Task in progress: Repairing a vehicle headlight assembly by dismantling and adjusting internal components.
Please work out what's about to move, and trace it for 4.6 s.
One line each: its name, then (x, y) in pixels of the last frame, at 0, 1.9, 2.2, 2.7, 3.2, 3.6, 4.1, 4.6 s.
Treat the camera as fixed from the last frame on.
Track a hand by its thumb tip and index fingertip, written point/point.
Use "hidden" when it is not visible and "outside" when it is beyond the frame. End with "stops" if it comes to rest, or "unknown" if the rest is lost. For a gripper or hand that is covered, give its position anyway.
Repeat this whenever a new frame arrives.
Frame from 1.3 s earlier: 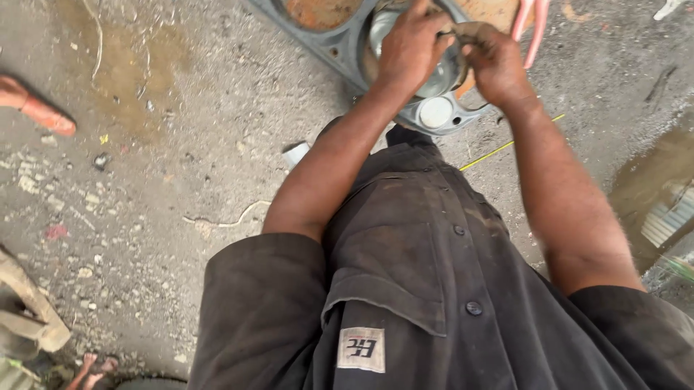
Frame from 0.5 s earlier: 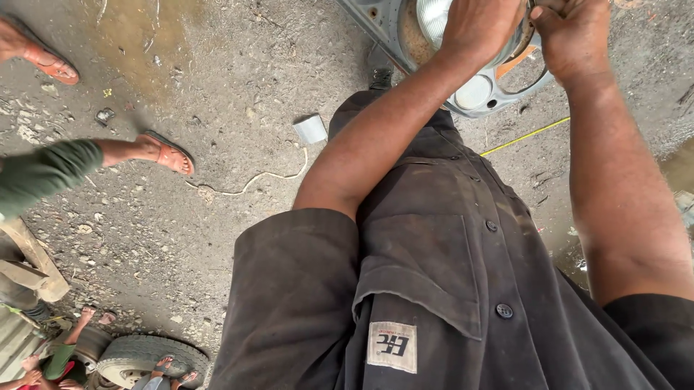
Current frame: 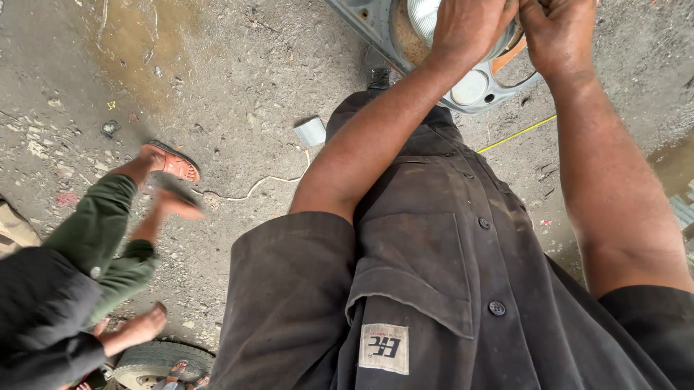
round glass headlight with red back: (450, 19) (469, 24) (474, 24) (477, 23) (473, 20) (474, 20) (472, 24) (478, 22)
left hand: outside/(502, 1) outside outside outside stops
right hand: (526, 0)/(521, 18) (499, 18)/outside (501, 15)/(516, 0) (498, 18)/outside (498, 12)/outside (494, 14)/outside (493, 12)/outside (526, 13)/outside

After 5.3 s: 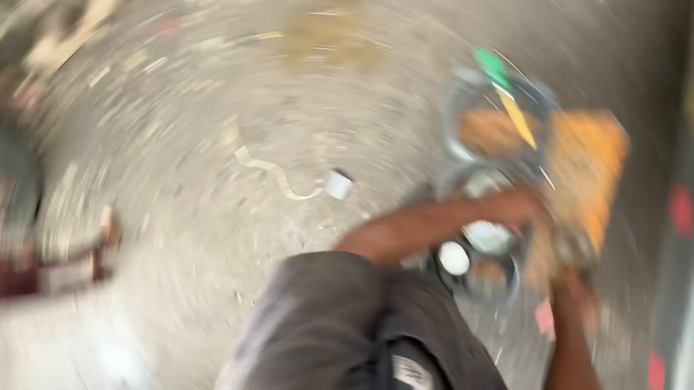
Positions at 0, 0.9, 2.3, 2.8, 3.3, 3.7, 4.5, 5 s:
round glass headlight with red back: (490, 220) (536, 210) (529, 221) (530, 219) (530, 223) (537, 235) (529, 230) (524, 223)
pink-handled pliers: (548, 312) hidden (635, 274) (634, 271) (612, 310) (584, 273) stops
left hand: (520, 237)/(547, 226) (598, 205)/(604, 189) (560, 229)/(572, 220) (561, 221)/(575, 215) (553, 243)/(557, 227) (530, 248)/(536, 233) (522, 245)/(529, 231) (522, 248)/(531, 232)
right hand: (538, 230)/(553, 214) (591, 225)/(589, 203) (638, 304)/(649, 292) (642, 300)/(653, 292) (619, 340)/(622, 318) (575, 292)/(589, 279) (612, 221)/(613, 218) (543, 251)/(546, 249)

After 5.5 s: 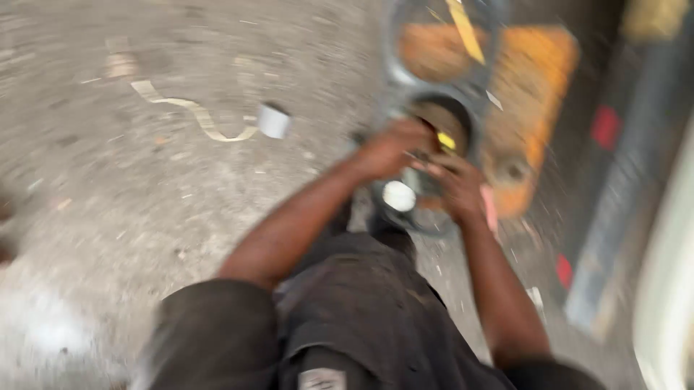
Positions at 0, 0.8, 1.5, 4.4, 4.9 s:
left hand: (414, 159)/(429, 145) (431, 173)/(438, 155) (433, 170)/(442, 151) (445, 164)/(451, 145) (451, 163)/(459, 144)
right hand: (433, 169)/(433, 161) (456, 152)/(456, 148) (456, 153)/(458, 150) unknown

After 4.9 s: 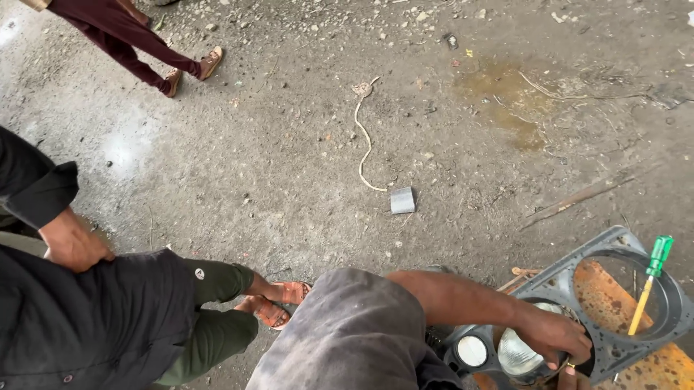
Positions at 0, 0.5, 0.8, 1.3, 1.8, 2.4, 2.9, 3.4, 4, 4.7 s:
round glass headlight with red back: (531, 342) (531, 337) (542, 347) (570, 358) (566, 361) (570, 371) (431, 276) (392, 255) (382, 247) (381, 246)
gray plastic headlight bezel: (579, 314) (579, 314) (579, 314) (579, 314) (579, 314) (580, 318) (583, 325) (580, 349) (572, 383) (564, 335)
left hand: (552, 370)/(574, 363) (550, 363)/(565, 353) outside/(587, 382) (556, 369)/(578, 365) (553, 366)/(571, 368) (536, 362)/(540, 352) (418, 274)/(420, 265) (380, 256)/(378, 247) (371, 248)/(370, 239) (370, 248)/(369, 239)

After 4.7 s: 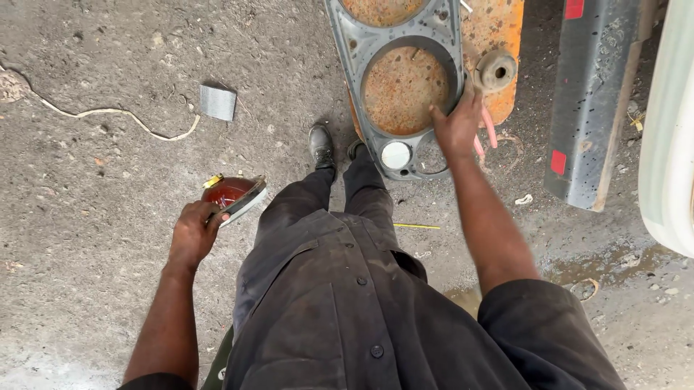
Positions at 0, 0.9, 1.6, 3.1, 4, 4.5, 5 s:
round glass headlight with red back: (233, 199) (367, 110) (410, 99) (433, 75) (429, 96) (438, 96) (439, 93)
left hand: (229, 217)/(219, 212) (305, 103)/(319, 104) (364, 107)/(364, 111) (455, 95)/(456, 83) (452, 40)/(457, 36) (465, 55)/(463, 50) (475, 66)/(476, 61)
right hand: (431, 105)/(458, 82) (433, 107)/(422, 105) (473, 87)/(462, 88) (476, 85)/(470, 82) (462, 81)/(456, 80) (470, 89)/(464, 86) (464, 90)/(464, 93)

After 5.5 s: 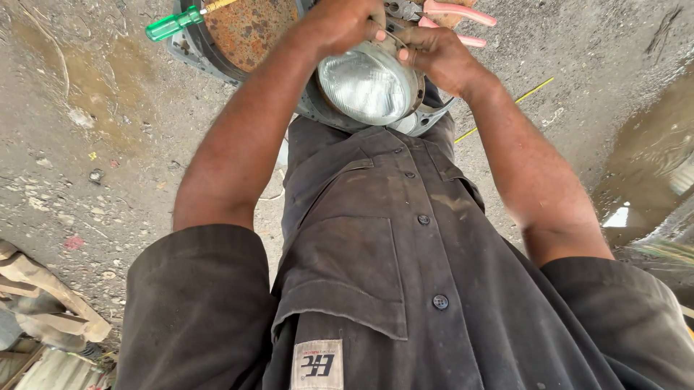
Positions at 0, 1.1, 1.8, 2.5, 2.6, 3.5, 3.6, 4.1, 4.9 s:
round glass headlight with red back: (367, 79) (359, 103) (367, 97) (349, 117) (356, 110) (365, 104) (362, 108) (352, 98) (351, 101)
left hand: (383, 40)/(380, 32) (363, 99)/(351, 77) (374, 95)/(360, 70) (333, 102)/(327, 91) (342, 102)/(336, 88) (344, 93)/(339, 82) (351, 92)/(340, 77) (354, 96)/(341, 73) (357, 98)/(346, 77)
right hand: (396, 58)/(388, 44) (375, 83)/(370, 76) (385, 84)/(380, 76) (341, 100)/(334, 92) (347, 97)/(339, 87) (362, 93)/(342, 82) (358, 92)/(345, 83) (353, 84)/(357, 81) (360, 82)/(358, 78)

